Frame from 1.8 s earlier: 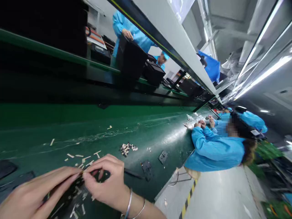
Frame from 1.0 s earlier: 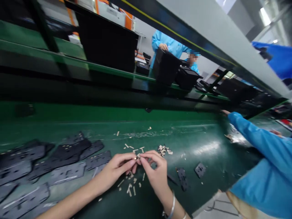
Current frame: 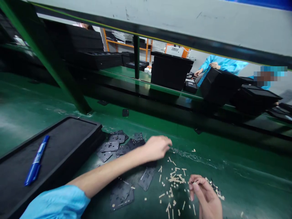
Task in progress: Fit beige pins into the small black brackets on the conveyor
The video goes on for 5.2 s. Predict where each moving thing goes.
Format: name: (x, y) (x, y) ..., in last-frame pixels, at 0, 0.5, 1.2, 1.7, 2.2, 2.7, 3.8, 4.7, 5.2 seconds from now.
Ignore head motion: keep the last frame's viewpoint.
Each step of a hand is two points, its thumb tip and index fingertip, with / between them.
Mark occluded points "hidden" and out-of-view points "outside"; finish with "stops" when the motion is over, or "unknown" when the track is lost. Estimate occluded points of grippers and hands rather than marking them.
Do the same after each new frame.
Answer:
small black bracket: (125, 113) (130, 111) (195, 172) (190, 182) (188, 185) (189, 184) (193, 182) (191, 179) (193, 177)
small beige and black pin: (194, 182) (188, 181) (194, 189) (200, 183) (195, 184) (196, 183) (197, 180) (194, 188) (193, 187)
left hand: (167, 147)/(171, 146) (133, 109)/(132, 107) (192, 175)/(188, 168) (194, 193)/(189, 181) (186, 193)/(187, 191) (186, 193)/(188, 191) (191, 196)/(191, 188) (186, 190)/(192, 175) (178, 181)/(190, 173)
right hand: (193, 182)/(192, 185) (189, 181)/(189, 186) (194, 186)/(194, 190) (200, 183)/(200, 187) (196, 184)/(196, 188) (195, 185)/(196, 188) (199, 182)/(196, 180) (194, 190)/(196, 193) (193, 189)/(195, 193)

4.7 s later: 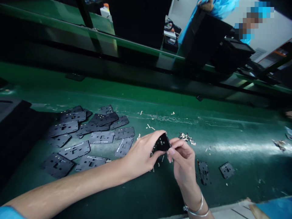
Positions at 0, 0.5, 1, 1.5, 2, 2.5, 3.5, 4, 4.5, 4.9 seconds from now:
small black bracket: (162, 144) (162, 141) (157, 105) (147, 91) stops
small beige and black pin: hidden hidden hidden hidden hidden (176, 130) (155, 131) (156, 133) (157, 134) (157, 131)
left hand: (162, 149)/(168, 136) (155, 144)/(167, 134) (150, 111)/(156, 98) (146, 102)/(146, 95) (147, 118)/(153, 117) (150, 126)/(155, 125) (152, 131)/(155, 130) (154, 133)/(158, 138) (155, 135)/(159, 140) (156, 130)/(159, 134)
right hand: (169, 149)/(171, 151) (168, 148)/(170, 150) (190, 133)/(188, 135) (185, 136)/(184, 137) (186, 130)/(184, 132) (178, 130)/(175, 132) (162, 133)/(159, 136) (158, 135)/(156, 134) (161, 136)/(157, 135) (162, 136)/(157, 134)

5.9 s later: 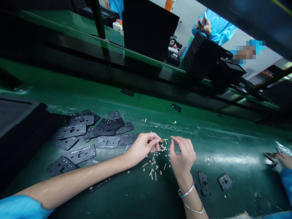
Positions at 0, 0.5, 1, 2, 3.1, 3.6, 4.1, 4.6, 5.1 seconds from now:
small black bracket: (127, 92) (127, 92) (127, 92) (127, 92) (148, 103) (170, 135) (185, 152) (183, 152) (182, 152)
small beige and black pin: (162, 141) (161, 141) (162, 142) (161, 148) (169, 141) (177, 142) (179, 145) stops
left hand: (160, 139)/(162, 144) (158, 141)/(162, 146) (162, 140)/(161, 146) (162, 139)/(159, 147) (148, 100)/(146, 98) (168, 129)/(162, 127) (173, 152)/(169, 152) (172, 152)/(168, 154) (171, 153)/(169, 155)
right hand: (172, 141)/(170, 139) (163, 145)/(160, 143) (173, 140)/(170, 140) (166, 150)/(164, 152) (171, 142)/(170, 145) (177, 143)/(177, 145) (178, 146)/(179, 148) stops

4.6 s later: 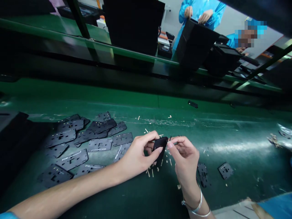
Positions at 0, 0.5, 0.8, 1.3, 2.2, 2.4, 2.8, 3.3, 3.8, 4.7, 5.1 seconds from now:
small black bracket: (160, 148) (158, 149) (158, 149) (161, 150) (160, 143) (159, 143) (156, 144) (151, 142) (148, 142) (152, 152) (153, 148)
left hand: (162, 147)/(159, 150) (162, 148)/(159, 151) (162, 148)/(160, 151) (167, 147)/(161, 146) (164, 148)/(166, 130) (162, 147)/(165, 129) (161, 150)/(164, 130) (164, 148)/(161, 134) (160, 147)/(161, 132) (167, 147)/(163, 145) (163, 146)/(162, 147)
right hand: (169, 142)/(169, 143) (169, 142)/(170, 143) (168, 141)/(169, 143) (172, 142)/(171, 143) (169, 146)/(170, 147) (169, 146)/(170, 148) (172, 142)/(172, 139) (170, 142)/(177, 128) (168, 141)/(169, 141) (170, 141)/(171, 139) (170, 141)/(170, 142)

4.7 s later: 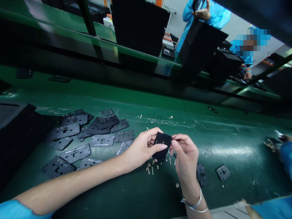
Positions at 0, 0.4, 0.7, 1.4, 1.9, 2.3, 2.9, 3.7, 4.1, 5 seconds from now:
small black bracket: (161, 146) (159, 143) (156, 140) (155, 140) (158, 138) (158, 140) (156, 141) (160, 143) hidden (177, 148)
small beige and black pin: (173, 138) (172, 140) (170, 136) (169, 138) (171, 139) (170, 140) (170, 140) (171, 139) (172, 142) (169, 149)
left hand: (170, 145)/(166, 143) (165, 145)/(164, 145) (164, 141)/(161, 141) (161, 143)/(160, 145) (163, 139)/(157, 138) (165, 146)/(159, 146) (165, 146)/(163, 148) (167, 147)/(165, 146) (171, 151)/(165, 146) (164, 151)/(174, 135)
right hand: (172, 140)/(173, 138) (172, 140)/(172, 141) (174, 141)/(174, 135) (168, 141)/(168, 142) (171, 140)/(171, 142) (170, 142)/(170, 144) (169, 141)/(170, 144) (169, 141)/(171, 143) (172, 144)/(173, 145) (168, 152)/(171, 151)

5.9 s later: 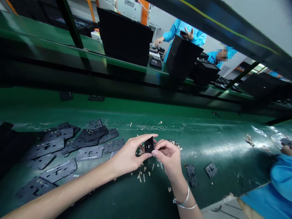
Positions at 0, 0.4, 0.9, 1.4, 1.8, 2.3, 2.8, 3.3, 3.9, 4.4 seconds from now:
small black bracket: (149, 145) (149, 132) (158, 111) stops
small black bracket: (192, 176) (192, 176) (192, 176) (192, 176) (192, 176) (192, 176) (192, 176) (190, 131) (181, 106) (181, 106)
small beige and black pin: hidden hidden (178, 146) (179, 148) (176, 149) (149, 151) (149, 161) (149, 159) (148, 148) (148, 150)
left hand: (153, 152)/(160, 136) (151, 137)/(152, 127) (148, 110)/(150, 109) (151, 151)/(154, 152) (152, 156)/(154, 153) (153, 155)/(148, 160) (155, 165)/(148, 169) (154, 163)/(148, 167) (150, 149)/(148, 156) (151, 150)/(150, 154)
right hand: (152, 150)/(156, 151) (170, 140)/(168, 142) (181, 150)/(180, 150) (182, 149)/(181, 150) (175, 150)/(175, 150) (148, 153)/(146, 154) (194, 179)/(199, 179) (191, 129)/(190, 132) (148, 152)/(148, 149) (150, 152)/(148, 151)

